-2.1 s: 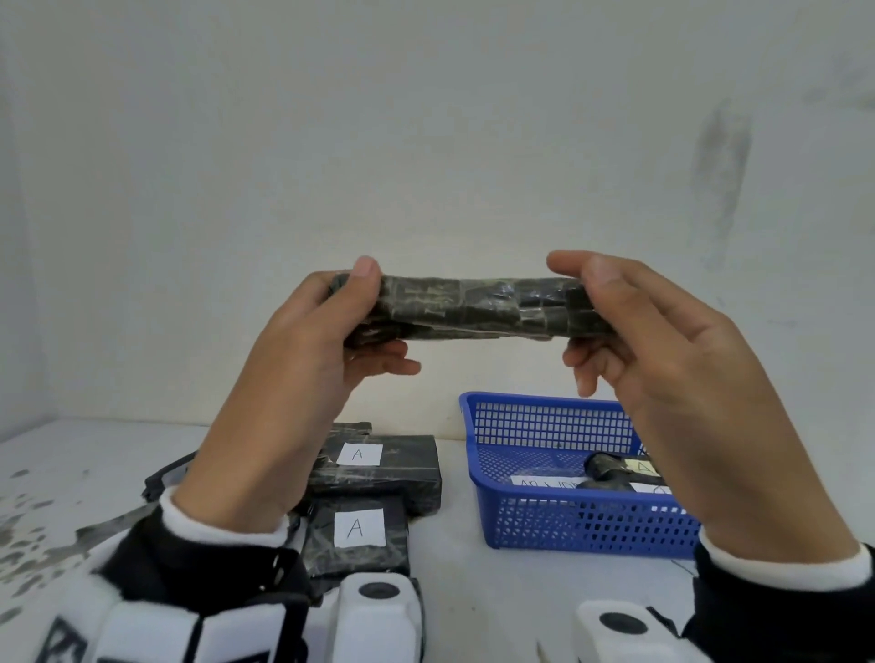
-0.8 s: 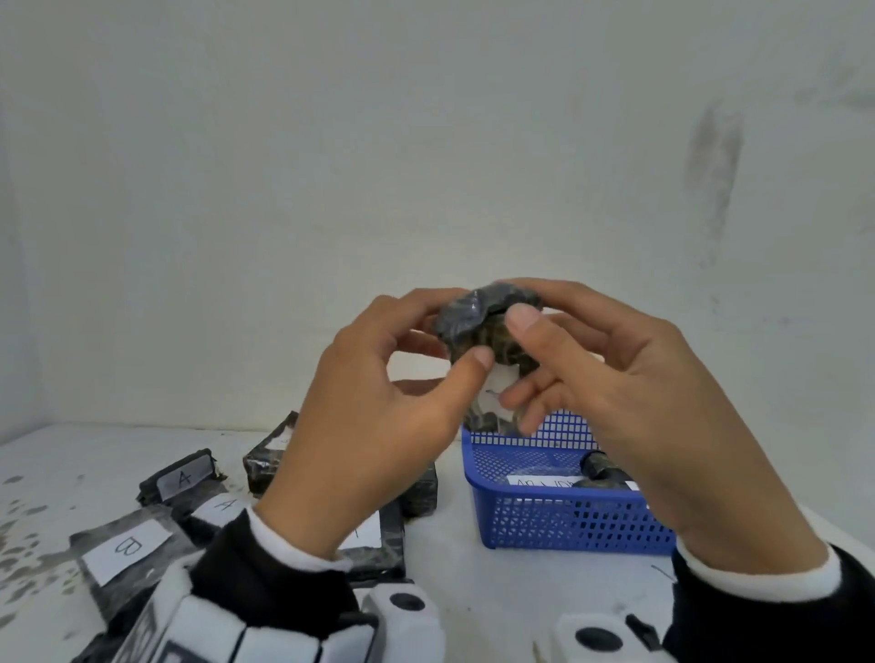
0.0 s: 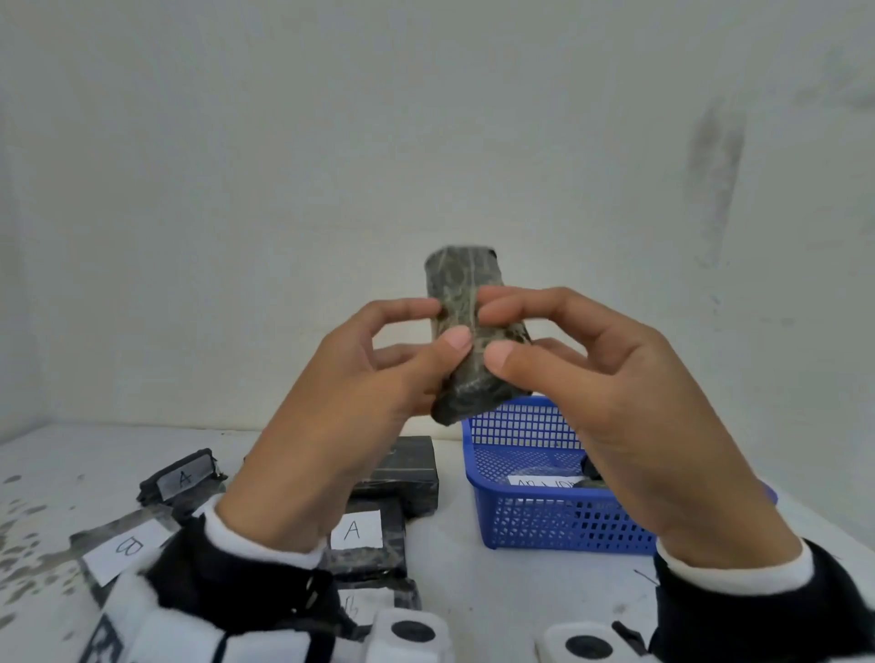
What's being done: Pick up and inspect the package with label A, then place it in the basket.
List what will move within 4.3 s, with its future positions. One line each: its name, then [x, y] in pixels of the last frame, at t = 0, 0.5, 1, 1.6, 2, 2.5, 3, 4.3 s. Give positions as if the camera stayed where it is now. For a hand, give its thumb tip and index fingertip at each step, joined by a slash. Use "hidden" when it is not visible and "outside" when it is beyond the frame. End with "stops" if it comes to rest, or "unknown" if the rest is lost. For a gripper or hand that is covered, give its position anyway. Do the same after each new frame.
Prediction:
slim dark wrapped package labeled A: [473, 332] [479, 312] [474, 352] [477, 362] [494, 375] [476, 346] [470, 323] [462, 388]
left hand: [481, 341]/[460, 304] [456, 311]/[461, 289] [447, 305]/[462, 295] [462, 326]/[470, 304] [473, 336]/[476, 301] [462, 317]/[470, 339] [464, 339]/[435, 295] [456, 319]/[462, 317]
right hand: [481, 363]/[483, 328] [499, 359]/[502, 257] [494, 344]/[467, 319] [508, 330]/[496, 287] [509, 338]/[505, 288] [491, 331]/[481, 328] [472, 383]/[526, 241] [474, 341]/[460, 324]

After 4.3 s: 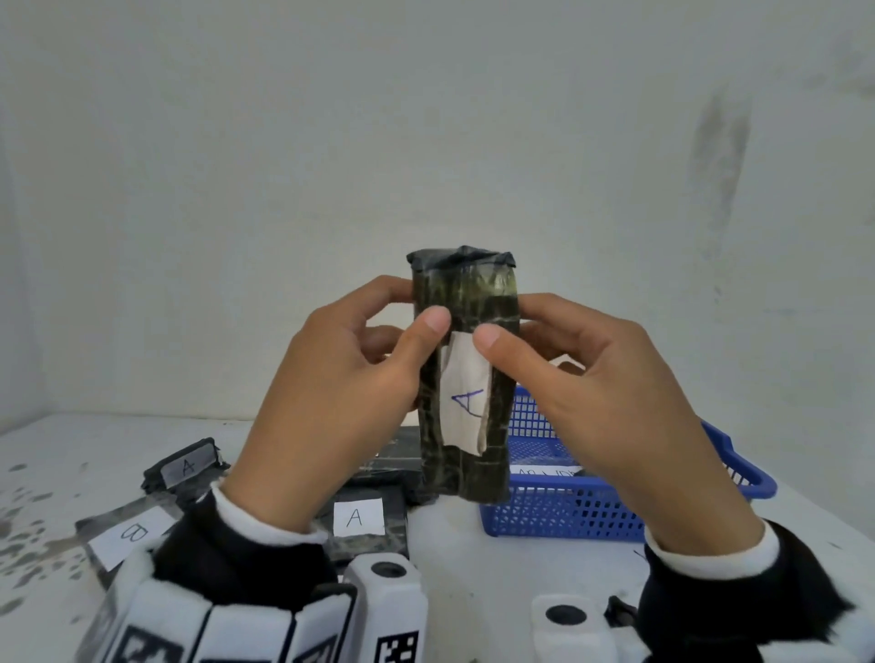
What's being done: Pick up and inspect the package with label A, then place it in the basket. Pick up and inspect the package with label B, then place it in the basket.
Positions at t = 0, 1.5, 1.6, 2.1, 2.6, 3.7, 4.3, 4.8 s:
slim dark wrapped package labeled A: [465, 375] [572, 399] [600, 377] [604, 372] [590, 410] [583, 434] stops
black wrapped package labeled B: [365, 587] [365, 587] [365, 587] [365, 587] [365, 587] [365, 587] [365, 587] [349, 622]
left hand: [459, 305]/[465, 304] [524, 413]/[495, 389] [502, 400]/[480, 386] [495, 435]/[470, 409] [477, 436]/[461, 397] [478, 436]/[460, 401] [390, 414]/[398, 451] outside/[314, 552]
right hand: [477, 327]/[463, 311] [600, 366]/[595, 329] [622, 364]/[619, 332] [635, 362]/[634, 362] [643, 420]/[637, 403] [629, 434]/[610, 415] [579, 406]/[582, 415] [567, 448]/[563, 442]

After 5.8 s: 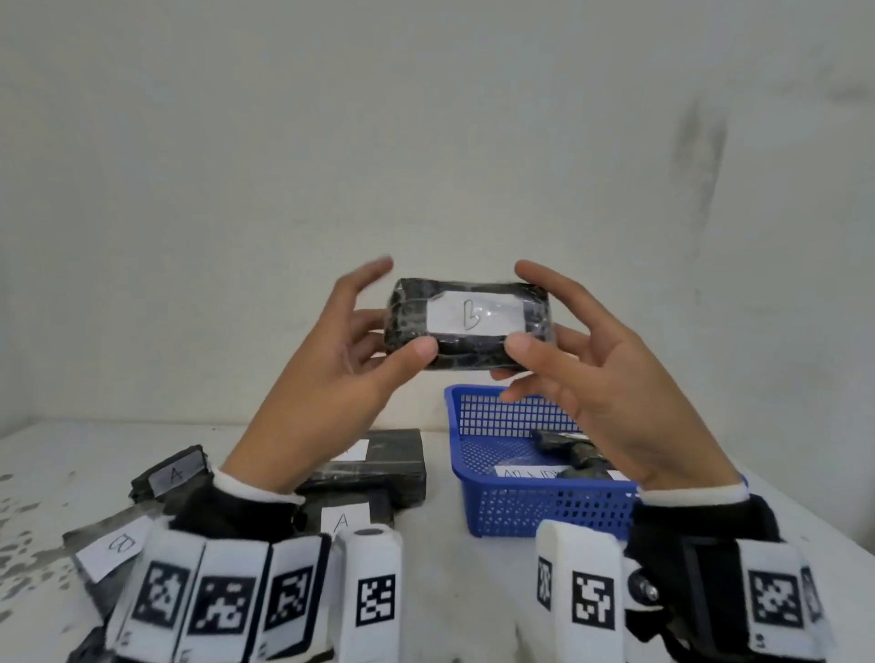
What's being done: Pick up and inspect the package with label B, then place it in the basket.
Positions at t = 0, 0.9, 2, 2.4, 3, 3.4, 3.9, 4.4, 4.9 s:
black wrapped package labeled B: [469, 324] [478, 328] [467, 331] [455, 312] [450, 318] [447, 317] [444, 318] [439, 304] [446, 323]
left hand: [433, 345]/[408, 258] [453, 334]/[440, 273] [460, 320]/[430, 293] [444, 297]/[429, 269] [426, 289]/[419, 290] [445, 283]/[396, 274] [448, 333]/[387, 251] [427, 313]/[388, 242] [428, 306]/[402, 265]
right hand: [517, 341]/[514, 266] [488, 333]/[514, 263] [503, 311]/[510, 258] [514, 296]/[497, 275] [496, 303]/[483, 296] [476, 321]/[483, 295] [469, 318]/[478, 286] [466, 316]/[496, 247] [474, 301]/[491, 260]

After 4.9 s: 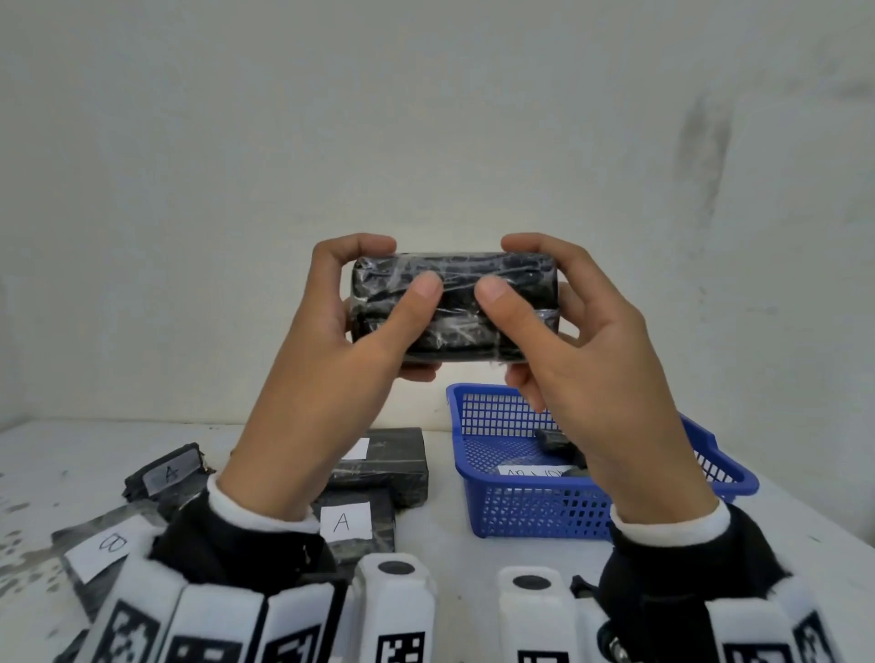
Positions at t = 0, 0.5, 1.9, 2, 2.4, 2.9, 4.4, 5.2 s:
black wrapped package labeled B: [455, 306] [449, 308] [450, 298] [450, 296] [449, 285] [451, 297] [445, 294] [459, 314]
left hand: [436, 288]/[409, 247] [416, 246]/[414, 282] [424, 271]/[414, 260] [424, 276]/[404, 241] [458, 309]/[398, 222] [428, 290]/[397, 237] [427, 300]/[412, 245] [461, 282]/[460, 273]
right hand: [485, 283]/[502, 242] [510, 263]/[489, 254] [489, 281]/[491, 273] [482, 293]/[497, 269] [483, 302]/[530, 214] [481, 295]/[522, 236] [488, 304]/[477, 276] [483, 318]/[456, 282]

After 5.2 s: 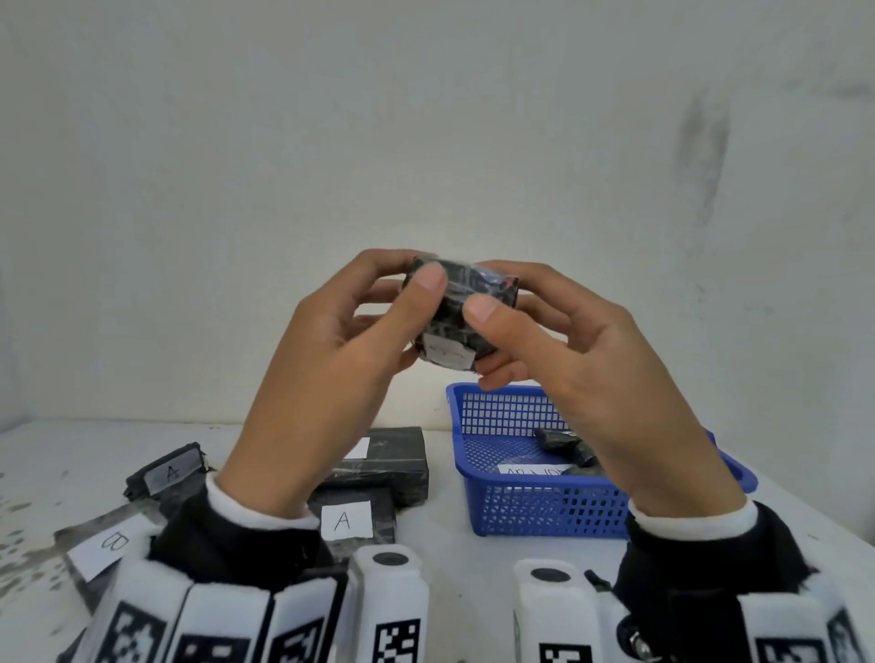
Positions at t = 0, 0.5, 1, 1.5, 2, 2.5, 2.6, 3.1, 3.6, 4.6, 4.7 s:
black wrapped package labeled B: [458, 313] [453, 324] [451, 293] [453, 322] [450, 338] [452, 321] [454, 316] [457, 309] [444, 303] [457, 336] [456, 332]
left hand: [460, 282]/[459, 272] [434, 301]/[435, 313] [460, 302]/[421, 241] [434, 299]/[428, 271] [443, 299]/[438, 258] [446, 281]/[438, 265] [435, 284]/[441, 276] [445, 263]/[441, 302] [427, 302]/[404, 247] [452, 289]/[445, 260] [467, 274]/[441, 265]
right hand: [482, 317]/[455, 281] [461, 309]/[446, 290] [466, 327]/[498, 223] [465, 309]/[473, 258] [469, 314]/[464, 282] [477, 295]/[456, 277] [487, 292]/[462, 278] [479, 300]/[464, 287] [460, 331]/[493, 229] [489, 306]/[480, 264] [494, 294]/[477, 268]

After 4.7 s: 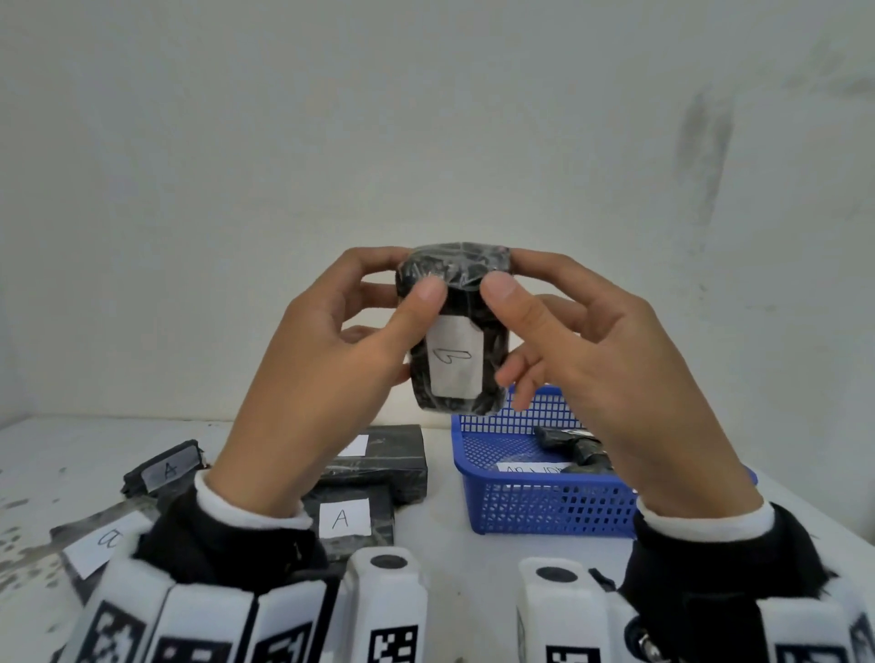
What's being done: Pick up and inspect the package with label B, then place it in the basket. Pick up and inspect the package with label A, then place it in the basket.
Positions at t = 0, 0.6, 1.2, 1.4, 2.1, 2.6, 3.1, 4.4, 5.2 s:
black wrapped package labeled B: [455, 328] [459, 334] [433, 280] [445, 288] [450, 302] [450, 319] [549, 415] [672, 567] [689, 556]
left hand: [467, 268]/[441, 260] [464, 276]/[458, 299] [405, 267]/[369, 212] [441, 313]/[396, 225] [412, 273]/[404, 247] [430, 266]/[404, 273] [476, 353]/[472, 373] [347, 520]/[291, 508] [375, 554]/[309, 543]
right hand: [494, 289]/[477, 263] [474, 289]/[469, 297] [488, 305]/[503, 228] [498, 303]/[512, 227] [502, 277]/[503, 235] [499, 273]/[495, 257] [592, 409]/[596, 371] [704, 533]/[722, 552] [733, 580]/[717, 535]

